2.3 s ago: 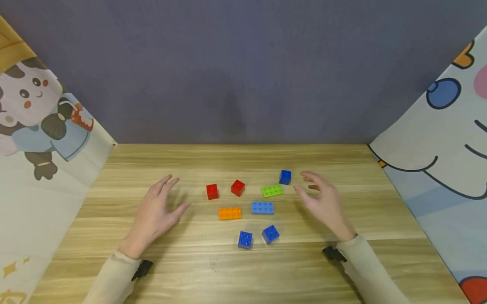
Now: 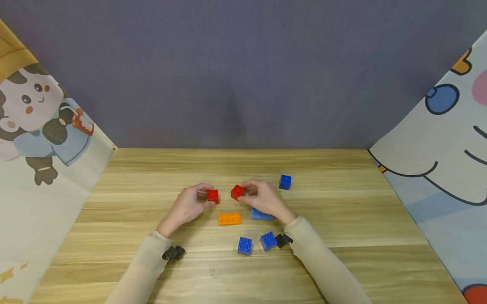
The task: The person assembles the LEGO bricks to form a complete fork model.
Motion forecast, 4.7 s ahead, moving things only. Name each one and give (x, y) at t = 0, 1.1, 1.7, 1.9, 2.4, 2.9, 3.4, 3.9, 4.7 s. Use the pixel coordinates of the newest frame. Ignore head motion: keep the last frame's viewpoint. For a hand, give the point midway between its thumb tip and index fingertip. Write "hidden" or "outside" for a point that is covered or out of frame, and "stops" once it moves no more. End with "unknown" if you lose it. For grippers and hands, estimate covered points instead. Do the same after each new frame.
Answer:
red square LEGO brick: (213, 197) (218, 188) (218, 186) (220, 185) (224, 184) (228, 183) (232, 185) (236, 186) (236, 188)
left hand: (214, 196) (219, 188) (219, 184) (221, 184) (225, 184) (231, 184) (234, 185) (238, 186) (239, 188)

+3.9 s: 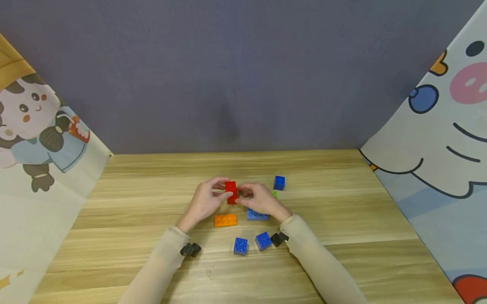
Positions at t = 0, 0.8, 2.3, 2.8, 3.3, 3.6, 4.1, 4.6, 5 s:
red square LEGO brick: (231, 187) (231, 189) (232, 190) (232, 189) (230, 189) (222, 189) (202, 190) (187, 191) (185, 190)
red square LEGO brick: (233, 198) (233, 199) (233, 200) (233, 200) (232, 199) (224, 198) (204, 200) (189, 200) (188, 200)
left hand: (232, 188) (234, 189) (234, 189) (232, 193) (230, 193) (221, 193) (201, 193) (185, 194) (182, 194)
right hand: (236, 196) (236, 197) (236, 188) (236, 188) (243, 185) (250, 188) (259, 191) (271, 192) (275, 193)

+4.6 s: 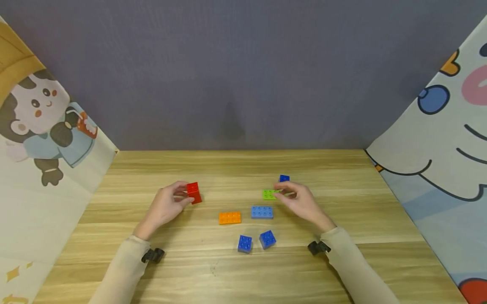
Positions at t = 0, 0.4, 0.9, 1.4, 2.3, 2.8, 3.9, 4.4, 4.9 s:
orange rectangular LEGO brick: (230, 218) (230, 218) (230, 218) (230, 218) (230, 218) (231, 217) (233, 202) (236, 196) (235, 197)
lime green rectangular LEGO brick: (271, 195) (271, 195) (271, 195) (271, 195) (271, 195) (273, 194) (270, 194) (264, 193) (259, 195)
left hand: (192, 193) (188, 192) (187, 193) (188, 191) (223, 209) (233, 220) (234, 204) (236, 198) (235, 198)
right hand: (276, 192) (281, 193) (284, 194) (284, 195) (281, 195) (275, 195) (272, 196) (265, 194) (259, 195)

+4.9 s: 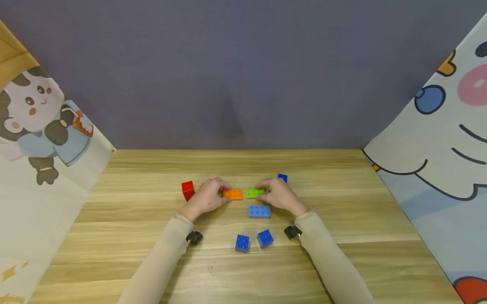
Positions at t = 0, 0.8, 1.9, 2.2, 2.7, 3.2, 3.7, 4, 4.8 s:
left hand: (233, 197) (235, 198) (244, 196) stops
right hand: (257, 194) (255, 195) (255, 195) (255, 195) (255, 195) (255, 195) (255, 195) (258, 192) (273, 182)

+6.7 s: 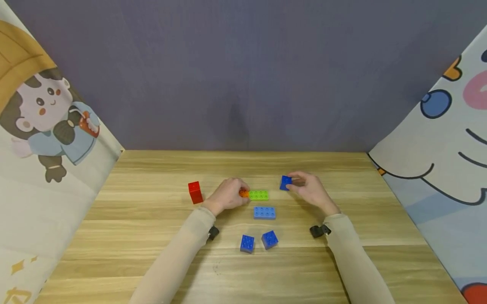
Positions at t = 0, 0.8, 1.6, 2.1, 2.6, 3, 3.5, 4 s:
dark blue square LEGO brick: (286, 183) (283, 184) (277, 187) (272, 189) (267, 190) stops
right hand: (290, 182) (287, 183) (280, 186) (274, 188) (271, 190) (268, 190) stops

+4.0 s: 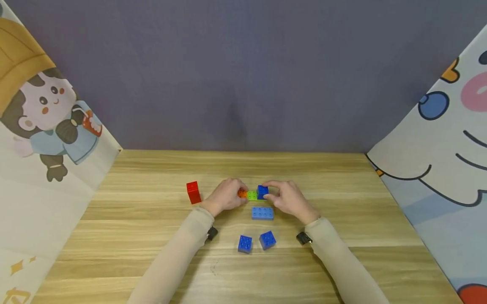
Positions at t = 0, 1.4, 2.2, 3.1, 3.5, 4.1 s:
dark blue square LEGO brick: (268, 240) (268, 240) (268, 240) (267, 238) (268, 230) (267, 210)
right hand: (265, 192) (267, 202) (268, 238) (269, 241) (272, 231) (271, 208)

